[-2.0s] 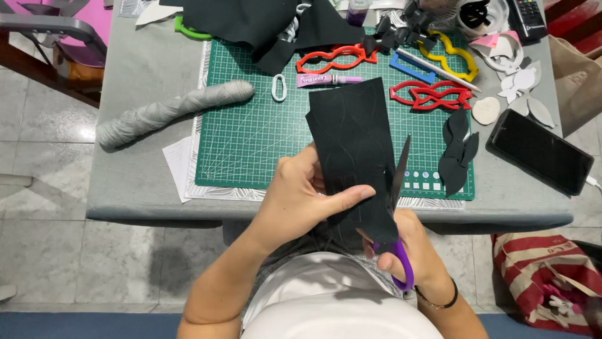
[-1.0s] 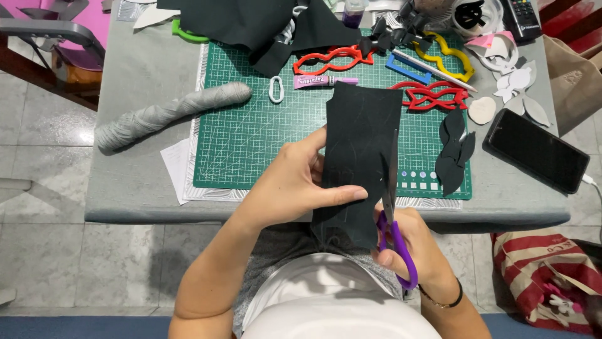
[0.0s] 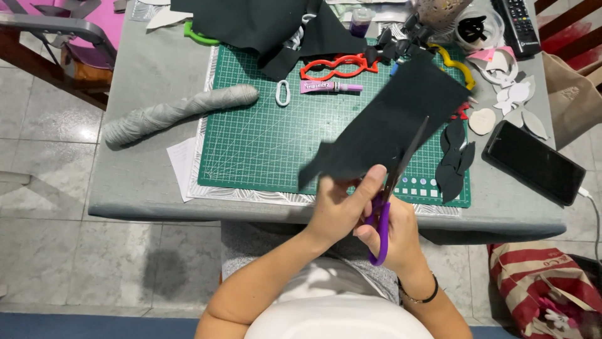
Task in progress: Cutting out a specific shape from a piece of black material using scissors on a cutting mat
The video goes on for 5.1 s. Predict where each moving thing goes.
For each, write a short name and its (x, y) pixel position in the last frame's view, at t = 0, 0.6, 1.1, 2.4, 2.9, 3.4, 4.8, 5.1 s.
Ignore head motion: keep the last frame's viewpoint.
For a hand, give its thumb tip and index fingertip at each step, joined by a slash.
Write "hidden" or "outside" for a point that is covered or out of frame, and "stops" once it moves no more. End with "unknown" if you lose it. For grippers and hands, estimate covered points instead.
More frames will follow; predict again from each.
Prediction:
purple-handled scissors: (388, 193) (395, 206) (396, 204) (393, 207) (381, 206) (379, 207) (386, 199) (383, 200)
black sheet with traced outlines: (388, 125) (373, 131) (376, 138) (373, 140) (381, 159) (381, 160) (392, 141) (390, 139)
left hand: (382, 171)/(373, 200) (374, 159)/(363, 174) (369, 160)/(349, 182) (382, 154)/(368, 167) (377, 175)/(363, 201) (375, 178)/(362, 205) (364, 157)/(359, 158) (362, 154)/(358, 155)
right hand: (358, 232)/(370, 222) (375, 261)/(378, 232) (388, 269)/(385, 229) (372, 248)/(386, 231) (355, 256)/(354, 234) (350, 248)/(355, 236) (372, 250)/(365, 228) (366, 249)/(367, 233)

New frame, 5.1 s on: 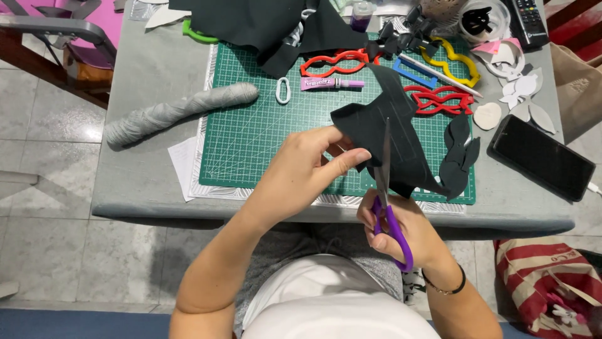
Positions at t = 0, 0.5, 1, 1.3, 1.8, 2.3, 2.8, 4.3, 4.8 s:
purple-handled scissors: (385, 198) (384, 186) (386, 192) (386, 194) (384, 196) (382, 198) (381, 199) (385, 202) (371, 201)
black sheet with traced outlines: (390, 137) (407, 127) (412, 132) (405, 133) (402, 140) (399, 144) (400, 151) (399, 159) (390, 159)
left hand: (362, 152)/(358, 153) (373, 156)/(375, 158) (372, 154)/(372, 158) (371, 156)/(372, 159) (372, 161)/(375, 164) (371, 162)/(369, 159) (365, 161)/(369, 164) (362, 170)/(362, 167) (360, 168)/(360, 167)
right hand: (367, 248)/(369, 231) (358, 235)/(359, 214) (361, 246)/(364, 218) (358, 245)/(365, 225) (364, 252)/(364, 222) (358, 245)/(369, 227) (362, 250)/(368, 226) (367, 247)/(386, 230) (350, 247)/(358, 230)

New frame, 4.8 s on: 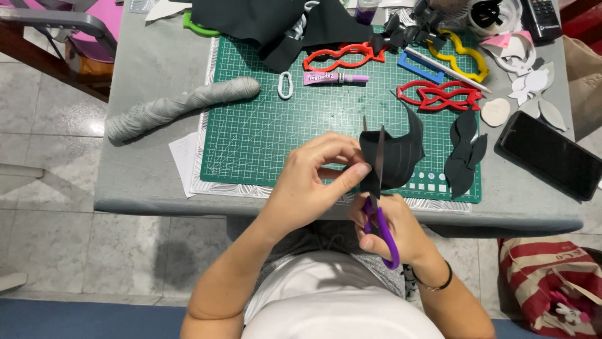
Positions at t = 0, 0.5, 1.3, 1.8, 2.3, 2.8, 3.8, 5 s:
purple-handled scissors: (375, 200) (371, 198) (377, 200) (375, 200) (376, 201) (379, 197) (385, 197) (385, 145)
black sheet with traced outlines: (395, 157) (391, 153) (401, 153) (403, 153) (403, 150) (407, 145) (404, 157) (330, 129)
black bow-shaped cutout: hidden hidden hidden hidden hidden hidden (373, 181) (342, 176)
left hand: (364, 166)/(364, 166) (362, 167)/(360, 165) (369, 160)/(371, 157) (368, 161)/(371, 157) (367, 161)/(370, 160) (372, 159)/(375, 159) (372, 165)/(376, 168) (332, 171)/(327, 148)
right hand: (353, 247)/(361, 229) (344, 234)/(359, 225) (352, 239)/(360, 224) (359, 246)/(354, 227) (359, 245)/(359, 230) (358, 252)/(353, 223) (373, 246)/(377, 230) (351, 181)/(355, 177)

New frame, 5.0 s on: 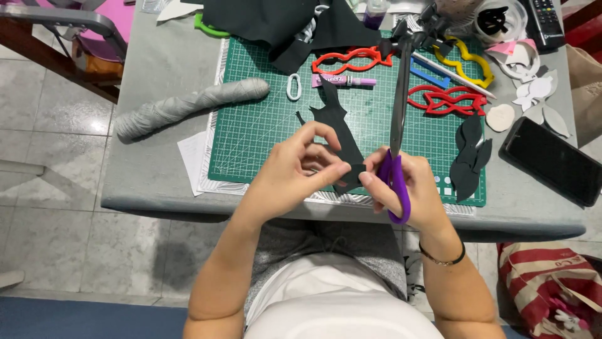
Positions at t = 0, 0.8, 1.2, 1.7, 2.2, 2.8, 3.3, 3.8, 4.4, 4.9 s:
purple-handled scissors: (395, 146) (399, 199) (398, 204) (400, 207) (400, 210) (405, 208) (405, 204) (418, 209) (555, 259) (542, 250)
black bow-shaped cutout: (352, 175) (362, 156) (378, 164) (382, 166) (383, 167) (406, 179) (402, 175) (394, 161) (453, 189) (478, 133)
left hand: (343, 170)/(338, 147) (373, 166)/(370, 158) (392, 171)/(386, 167) (393, 173)/(389, 171) (398, 171)/(391, 169) (418, 175)/(415, 179) (416, 166)/(413, 172) (401, 157)/(395, 161) (466, 201)/(455, 197) (478, 144)/(488, 106)
right hand: (361, 181)/(364, 177) (378, 254)/(373, 219) (372, 257)/(379, 227) (373, 252)/(389, 236) (376, 249)/(391, 238) (376, 236)/(381, 233) (375, 224)/(382, 231) (400, 225)/(395, 238) (537, 279)/(505, 267) (518, 265)/(493, 259)

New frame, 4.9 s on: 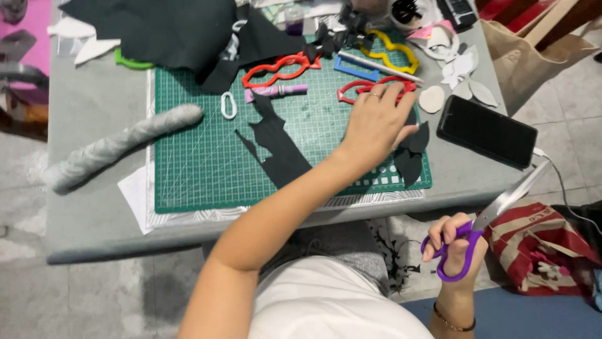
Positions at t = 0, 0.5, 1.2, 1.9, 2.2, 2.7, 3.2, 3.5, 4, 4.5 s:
purple-handled scissors: (480, 224) (424, 202) (334, 172) (320, 142) (313, 150) (327, 154) (370, 147) (372, 150) (333, 235) (334, 225)
black sheet with traced outlines: (279, 153) (279, 153) (279, 153) (268, 150) (263, 157) (287, 152) (288, 168) (278, 168) stops
left hand: (413, 131)/(412, 95) (257, 142)/(241, 132) (267, 224)/(256, 183) (251, 204)/(252, 173) (267, 187)/(271, 164) (298, 172)/(271, 132) (285, 165)/(270, 152) (311, 182)/(303, 163) (305, 182)/(298, 168) (309, 185)/(297, 178)
right hand: (459, 244)/(443, 240) (388, 220)/(398, 225) (315, 196)/(331, 192) (303, 168)/(314, 151) (302, 184)/(314, 172) (307, 183)/(320, 179) (328, 173)/(350, 177) (327, 178)/(348, 180) (326, 272)/(329, 253) (323, 270)/(325, 244)

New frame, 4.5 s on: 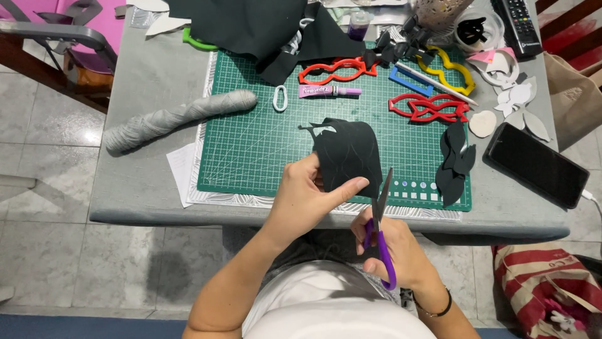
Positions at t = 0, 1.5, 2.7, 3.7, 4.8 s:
left hand: (363, 183)/(350, 174) (367, 190)/(355, 172) (364, 196)/(350, 181) (362, 198)/(364, 157) (364, 190)/(357, 146)
right hand: (369, 266)/(363, 244) (369, 266)/(362, 243) (373, 265)/(376, 251) (376, 267)/(382, 251) (368, 260)/(369, 251)

